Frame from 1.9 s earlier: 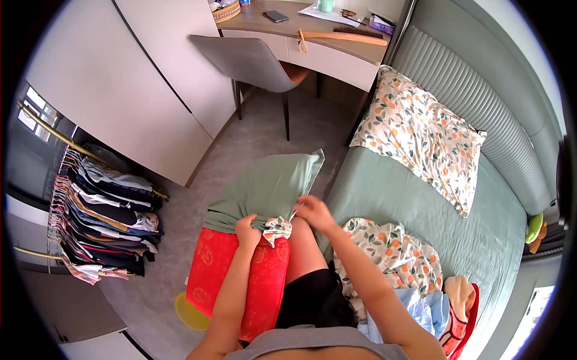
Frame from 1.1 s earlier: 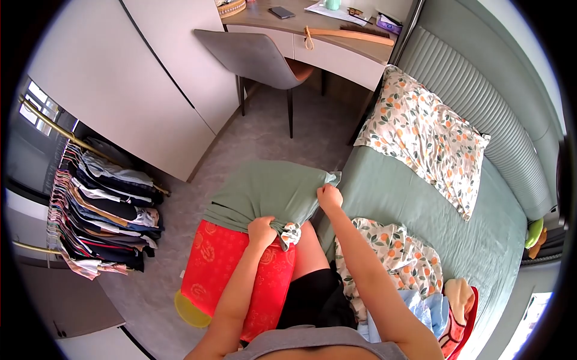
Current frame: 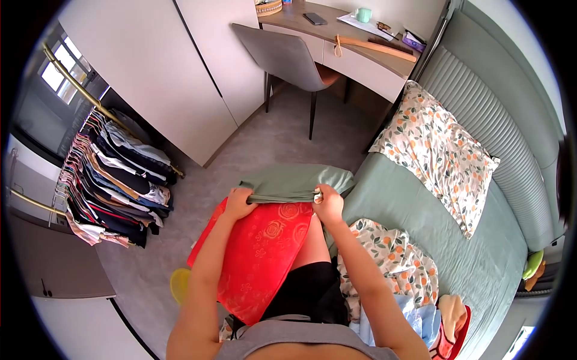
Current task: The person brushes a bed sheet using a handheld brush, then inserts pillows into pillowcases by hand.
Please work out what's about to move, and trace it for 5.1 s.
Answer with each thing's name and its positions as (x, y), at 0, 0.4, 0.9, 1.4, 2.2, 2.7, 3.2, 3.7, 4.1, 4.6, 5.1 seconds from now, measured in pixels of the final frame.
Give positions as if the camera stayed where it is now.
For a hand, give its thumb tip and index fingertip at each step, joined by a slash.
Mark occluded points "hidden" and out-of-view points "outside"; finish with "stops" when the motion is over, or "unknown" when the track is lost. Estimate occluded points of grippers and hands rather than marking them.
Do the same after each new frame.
red pillow: (257, 250) (299, 230) (295, 244) (304, 252) (305, 247) (319, 241) (312, 245) (273, 254) (274, 251) (271, 230) (279, 236)
green and floral pillowcase: (290, 184) (306, 146) (306, 189) (303, 191) (303, 188) (282, 210) (289, 200) (294, 202) (297, 205) (297, 195) (308, 208)
left hand: (256, 202)/(254, 194) (291, 162)/(288, 155) (251, 188)/(249, 185) (268, 203)/(268, 196) (249, 198)/(247, 192) (269, 246)/(267, 247) (281, 221)/(283, 215) (338, 214)/(335, 209) (330, 247)/(331, 235) (302, 239)/(298, 232) (320, 248)/(319, 235)
right hand: (318, 196)/(318, 189) (360, 154)/(363, 146) (354, 212)/(354, 205) (266, 242)/(281, 221) (286, 270)/(286, 257) (310, 231)/(315, 231) (343, 218)/(353, 213) (311, 239)/(321, 228) (340, 226)/(349, 215) (334, 229)/(341, 224) (349, 245)/(351, 234)

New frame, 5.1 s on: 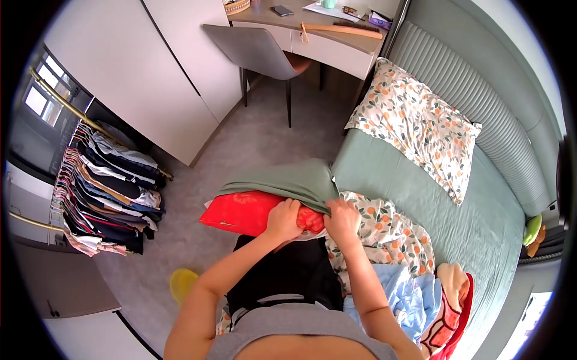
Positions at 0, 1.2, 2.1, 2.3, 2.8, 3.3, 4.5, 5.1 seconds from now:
red pillow: (260, 212) (287, 208) (294, 201) (294, 201) (281, 198) (279, 193) (257, 220) (237, 211)
green and floral pillowcase: (284, 182) (268, 186) (262, 194) (261, 194) (264, 190) (264, 184) (263, 189) (261, 190)
left hand: (301, 221)/(298, 208) (234, 212)/(231, 209) (249, 244)/(234, 251) (246, 247)/(226, 246) (222, 250)/(213, 252) (210, 244)/(203, 247) (254, 209)/(251, 205) (304, 212)/(300, 205)
right hand: (329, 214)/(329, 203) (260, 234)/(248, 219) (275, 224)/(265, 212) (273, 219)/(266, 211) (329, 177)/(333, 163) (341, 165)/(343, 163) (322, 209)/(324, 209) (313, 214)/(311, 209)

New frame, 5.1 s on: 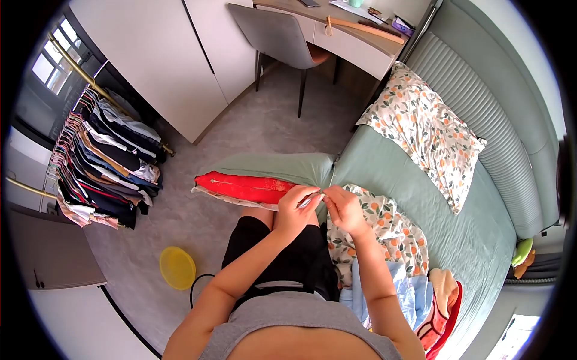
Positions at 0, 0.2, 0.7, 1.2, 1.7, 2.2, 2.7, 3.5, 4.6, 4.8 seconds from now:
red pillow: (251, 188) (251, 188) (252, 188) (252, 188) (245, 185) (232, 180) (235, 184) (233, 182) (260, 176) (263, 179)
green and floral pillowcase: (278, 169) (278, 169) (280, 169) (282, 169) (280, 169) (282, 171) (278, 168) (273, 168) (291, 160) (285, 159)
left hand: (318, 196)/(315, 189) (317, 195)/(314, 189) (316, 189)/(318, 190) (317, 193)/(314, 189) (295, 182)/(290, 182) (272, 177)/(268, 178) (282, 181)/(279, 181) (277, 200)/(276, 192) (260, 210)/(258, 209) (271, 215)/(275, 210)
right hand: (327, 199)/(326, 194) (331, 198)/(330, 193) (331, 198)/(330, 192) (330, 201)/(328, 194) (342, 196)/(341, 190) (353, 191)/(351, 187) (306, 196)/(313, 171) (290, 190)/(302, 188) (272, 184)/(274, 169) (259, 194)/(254, 182)

